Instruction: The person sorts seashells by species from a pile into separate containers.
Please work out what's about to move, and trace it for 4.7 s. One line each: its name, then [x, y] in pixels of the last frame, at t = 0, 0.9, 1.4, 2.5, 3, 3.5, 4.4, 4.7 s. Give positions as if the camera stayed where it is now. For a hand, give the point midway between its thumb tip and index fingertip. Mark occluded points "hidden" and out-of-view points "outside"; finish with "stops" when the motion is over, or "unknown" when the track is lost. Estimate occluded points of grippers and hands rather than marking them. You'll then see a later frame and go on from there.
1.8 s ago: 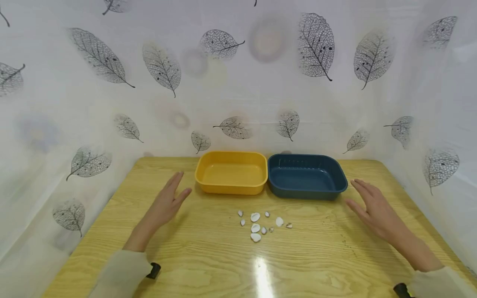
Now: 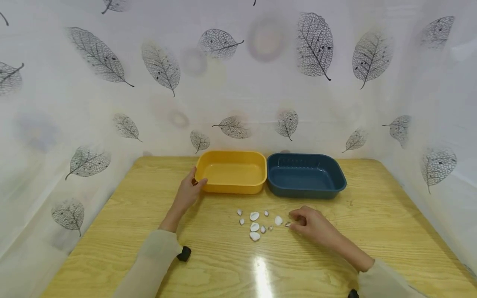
small white seashell: [288, 224] [287, 225] [287, 224] [281, 210] [275, 191] [271, 172] [258, 169] [257, 169]
right hand: [288, 221] [286, 226] [287, 225] [281, 210] [275, 190] [271, 171] [258, 169] [257, 169]

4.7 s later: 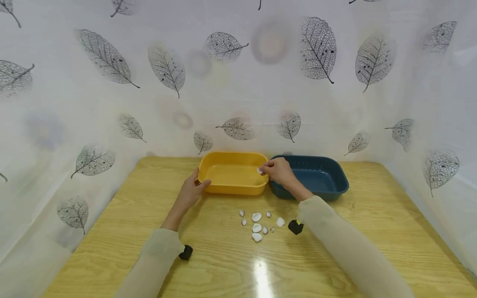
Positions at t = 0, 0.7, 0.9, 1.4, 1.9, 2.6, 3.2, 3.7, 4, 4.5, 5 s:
small white seashell: [260, 171] [258, 184] stops
small white oval seashell: [268, 214] [268, 214] [268, 214] [268, 214] [268, 214] [268, 214] [269, 215] [269, 214] [268, 214] [269, 209] [265, 200]
right hand: [259, 170] [262, 167] [263, 169] [271, 190] [275, 202] [273, 211] [268, 216] [268, 216] [268, 216] [269, 211] [265, 202]

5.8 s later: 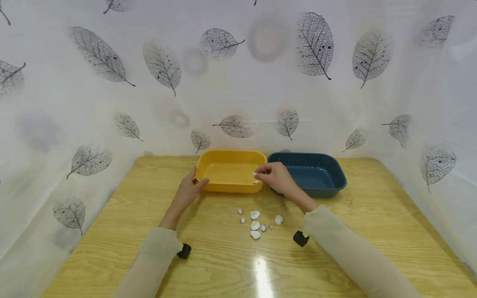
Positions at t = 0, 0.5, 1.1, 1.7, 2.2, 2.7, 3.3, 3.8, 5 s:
right hand: [254, 176] [250, 169] [249, 165] [258, 174] [272, 197] [275, 212] [271, 223] [270, 226] [269, 227]

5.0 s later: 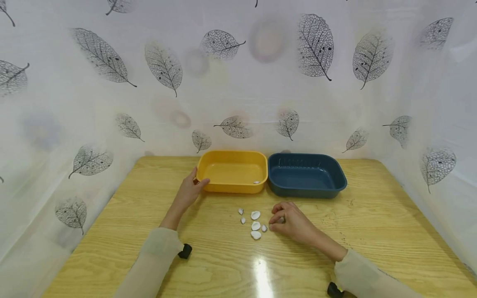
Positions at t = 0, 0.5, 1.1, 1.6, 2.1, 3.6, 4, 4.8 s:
tiny grayish white seashell: [270, 227] [270, 225] [269, 220] [269, 209] [262, 195] [249, 167] [247, 166] [237, 175]
right hand: [269, 227] [270, 224] [269, 218] [268, 207] [262, 194] [248, 166] [246, 165] [255, 171]

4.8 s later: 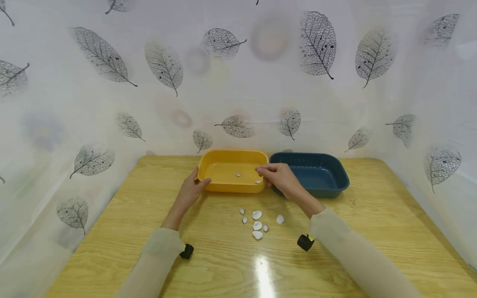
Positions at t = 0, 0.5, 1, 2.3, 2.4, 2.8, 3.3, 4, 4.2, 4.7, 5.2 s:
small white oval seashell: [265, 228] [265, 228] [265, 228] [266, 228] [266, 228] [267, 228] [268, 215] [266, 197] [264, 191] [260, 180] [258, 170]
right hand: [256, 171] [266, 202] [269, 222] [265, 231] [265, 231] [266, 231] [268, 218] [265, 199] [264, 194] [259, 182] [256, 172]

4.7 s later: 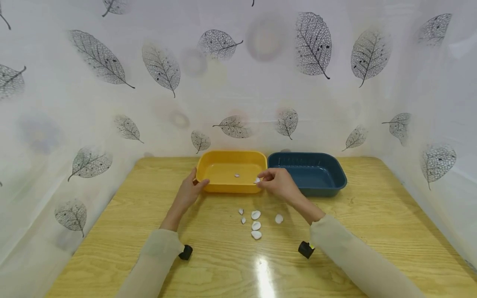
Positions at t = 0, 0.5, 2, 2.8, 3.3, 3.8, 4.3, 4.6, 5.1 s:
small white oval seashell: [258, 180] [256, 170] hidden hidden hidden hidden hidden hidden hidden
right hand: [257, 182] [254, 172] [249, 162] [255, 183] [255, 199] [246, 207] [242, 210] stops

